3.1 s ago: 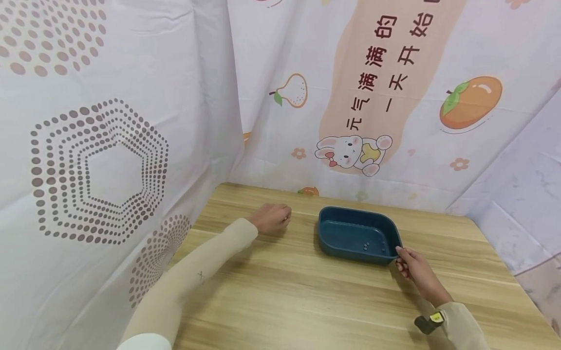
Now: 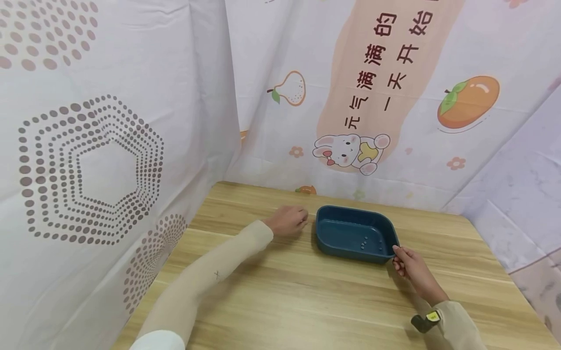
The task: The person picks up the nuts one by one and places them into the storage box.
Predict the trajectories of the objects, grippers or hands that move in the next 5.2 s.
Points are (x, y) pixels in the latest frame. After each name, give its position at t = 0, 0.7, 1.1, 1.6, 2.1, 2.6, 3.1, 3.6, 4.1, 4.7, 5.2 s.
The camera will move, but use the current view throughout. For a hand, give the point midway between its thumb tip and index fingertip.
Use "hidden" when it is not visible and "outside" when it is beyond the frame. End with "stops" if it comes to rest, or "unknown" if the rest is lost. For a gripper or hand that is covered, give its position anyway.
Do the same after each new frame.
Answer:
small metal nut: hidden hidden hidden hidden hidden hidden hidden (262, 220) (263, 218) (273, 215) (287, 215)
left hand: (303, 223) (269, 222) (259, 223) (257, 222) (257, 221) (255, 222) (258, 222) (257, 222) (259, 220) (269, 218) (283, 217)

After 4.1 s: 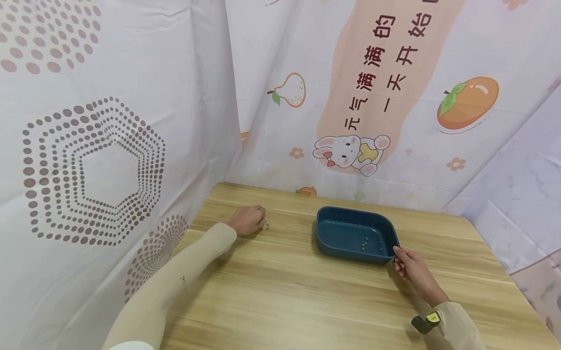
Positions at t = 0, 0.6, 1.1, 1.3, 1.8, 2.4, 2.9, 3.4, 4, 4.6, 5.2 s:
small metal nut: (264, 219) (273, 216) (288, 216) (292, 216) (304, 217) (313, 219) (317, 222) (320, 224) hidden hidden hidden
left hand: (260, 221) (270, 219) (284, 218) (289, 218) (300, 219) (310, 223) (315, 225) (319, 228) (318, 228) (301, 228) (275, 230)

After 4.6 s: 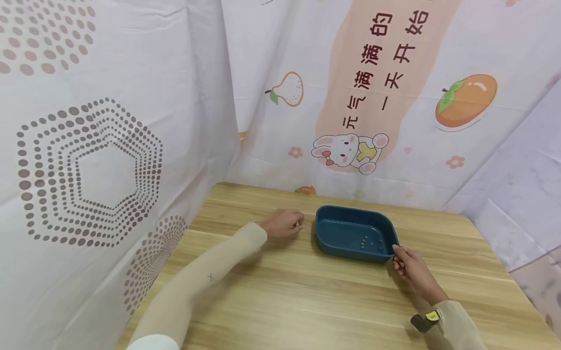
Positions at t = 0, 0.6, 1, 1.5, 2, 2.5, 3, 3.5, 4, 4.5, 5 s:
small metal nut: hidden hidden hidden hidden (265, 229) (266, 228) (267, 228) (272, 223) (281, 222) (291, 219) (302, 218)
left hand: (300, 228) (274, 230) (267, 232) (264, 231) (262, 230) (261, 230) (262, 228) (267, 225) (276, 223) (286, 222) (298, 222)

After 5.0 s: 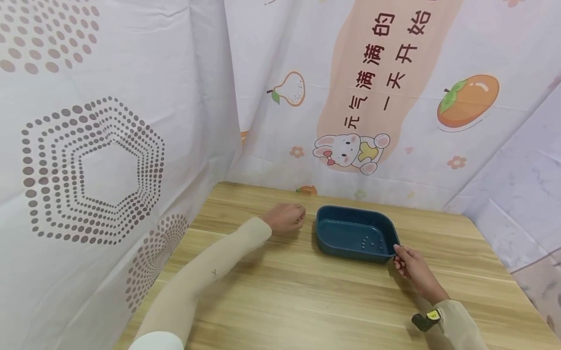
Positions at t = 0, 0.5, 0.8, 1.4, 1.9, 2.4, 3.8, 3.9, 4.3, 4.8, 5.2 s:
small metal nut: (303, 218) (314, 217) (318, 219) (320, 221) hidden hidden hidden hidden hidden hidden hidden
left hand: (299, 222) (310, 222) (315, 223) (317, 225) (318, 225) (298, 223) (262, 226) stops

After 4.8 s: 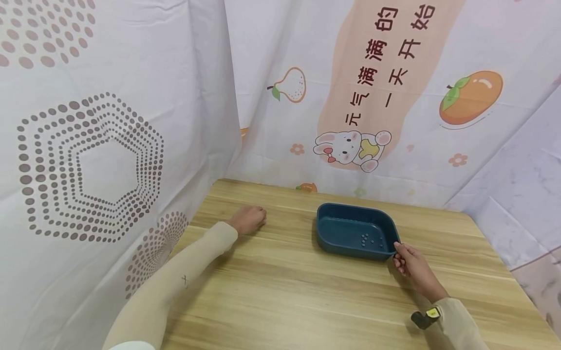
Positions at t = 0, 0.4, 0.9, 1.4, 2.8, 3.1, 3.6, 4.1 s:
small metal nut: (265, 221) (264, 221) (265, 221) (269, 218) (293, 216) (301, 215) (312, 215) (319, 220)
left hand: (261, 223) (261, 223) (260, 223) (266, 220) (290, 219) (298, 218) (309, 218) (317, 223)

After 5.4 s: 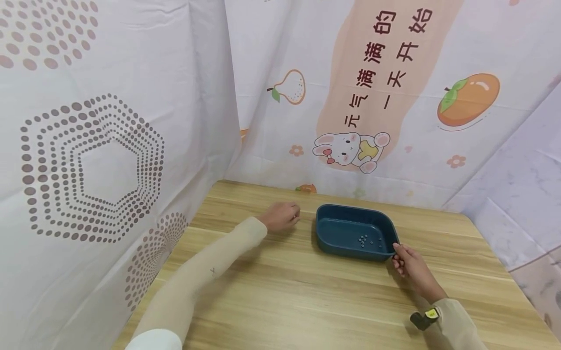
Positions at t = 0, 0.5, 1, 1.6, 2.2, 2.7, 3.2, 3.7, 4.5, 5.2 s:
left hand: (296, 219) (277, 219) (265, 221) (261, 221) (262, 223) (260, 224) (260, 221) (258, 222) (255, 221) (262, 215)

